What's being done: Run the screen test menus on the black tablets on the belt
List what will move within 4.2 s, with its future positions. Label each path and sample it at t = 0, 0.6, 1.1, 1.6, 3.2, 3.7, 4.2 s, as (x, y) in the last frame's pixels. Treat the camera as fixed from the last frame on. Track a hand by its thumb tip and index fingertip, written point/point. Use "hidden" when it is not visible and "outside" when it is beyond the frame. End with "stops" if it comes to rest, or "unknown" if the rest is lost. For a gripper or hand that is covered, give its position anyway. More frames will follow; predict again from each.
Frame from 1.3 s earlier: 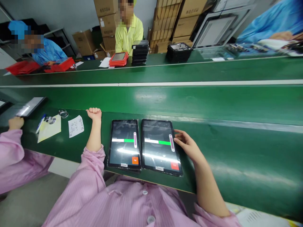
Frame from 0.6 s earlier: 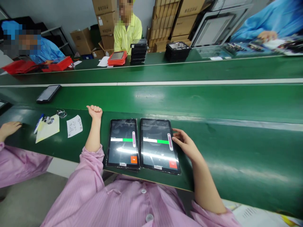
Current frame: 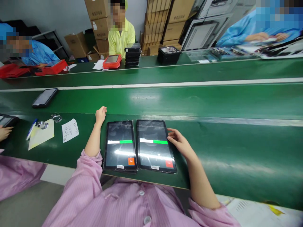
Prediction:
right hand: (167, 137)/(167, 130) (166, 137)/(167, 129) (172, 139)/(169, 133) (151, 163)/(150, 149) unknown

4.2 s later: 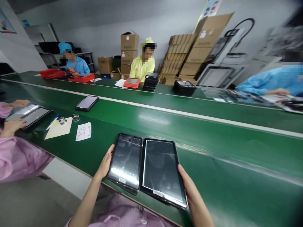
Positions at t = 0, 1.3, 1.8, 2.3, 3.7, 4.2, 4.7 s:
black tablet stack: (125, 161) (138, 183) (158, 170) (155, 170) (177, 131) stops
black tablet stack: (162, 172) (138, 157) (159, 147) (155, 147) (179, 117) stops
left hand: (109, 151)/(113, 144) (111, 146)/(117, 141) (136, 133)/(140, 131) (135, 133)/(140, 132) (133, 131)/(136, 130) (102, 117)/(107, 114) (121, 119)/(122, 117)

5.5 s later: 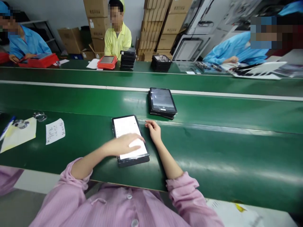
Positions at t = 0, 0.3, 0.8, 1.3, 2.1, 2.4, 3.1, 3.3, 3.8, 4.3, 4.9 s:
black tablet stack: (130, 138) (130, 139) (134, 148) stops
left hand: (139, 145)/(140, 143) (114, 116)/(113, 114) (118, 117)/(122, 118) (118, 119)/(124, 120) (117, 139)/(126, 123) (118, 138)/(125, 123) (117, 138)/(125, 122) (118, 135)/(125, 122) (120, 131)/(125, 121) stops
right hand: (148, 124)/(146, 122) (147, 124)/(145, 122) (148, 124)/(145, 122) (132, 146)/(129, 147) (132, 144)/(126, 145) (145, 132)/(136, 128) (147, 125)/(138, 125) (152, 122)/(140, 124) (149, 121)/(142, 121) (153, 121)/(142, 120) (154, 126)/(142, 125)

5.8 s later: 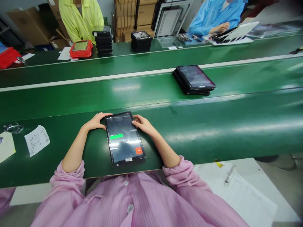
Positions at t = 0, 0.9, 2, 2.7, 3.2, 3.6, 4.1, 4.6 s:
left hand: (108, 128)/(112, 114) (106, 122)/(109, 114) (106, 123)/(109, 114) (106, 123)/(109, 114) (106, 123)/(109, 114) (106, 123)/(109, 114) (107, 121)/(110, 113) (107, 124)/(111, 113)
right hand: (131, 122)/(131, 119) (130, 127)/(131, 118) (130, 128)/(132, 119) (133, 123)/(134, 120) stops

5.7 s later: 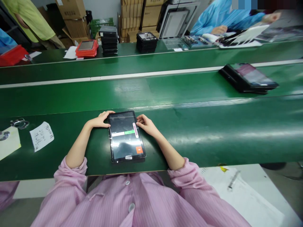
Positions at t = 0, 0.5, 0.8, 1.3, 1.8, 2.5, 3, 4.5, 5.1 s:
left hand: (110, 126)/(115, 113) (111, 129)/(115, 113) (111, 130)/(115, 114) (112, 131)/(117, 112) (113, 136)/(118, 112) unknown
right hand: (136, 123)/(138, 120) (136, 123)/(138, 120) (136, 124)/(137, 120) (136, 123)/(137, 120) (136, 123)/(137, 120) (136, 123)/(137, 122) (125, 143)/(121, 132) (142, 115)/(140, 113) (145, 115)/(147, 111)

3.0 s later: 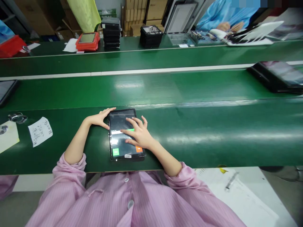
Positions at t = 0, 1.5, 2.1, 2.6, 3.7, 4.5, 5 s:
right hand: (124, 141)/(121, 130) (143, 113)/(141, 111) (146, 114)/(148, 109) (145, 113)/(148, 109) (147, 110)/(146, 113) (150, 109)/(153, 119) (127, 144)/(129, 135)

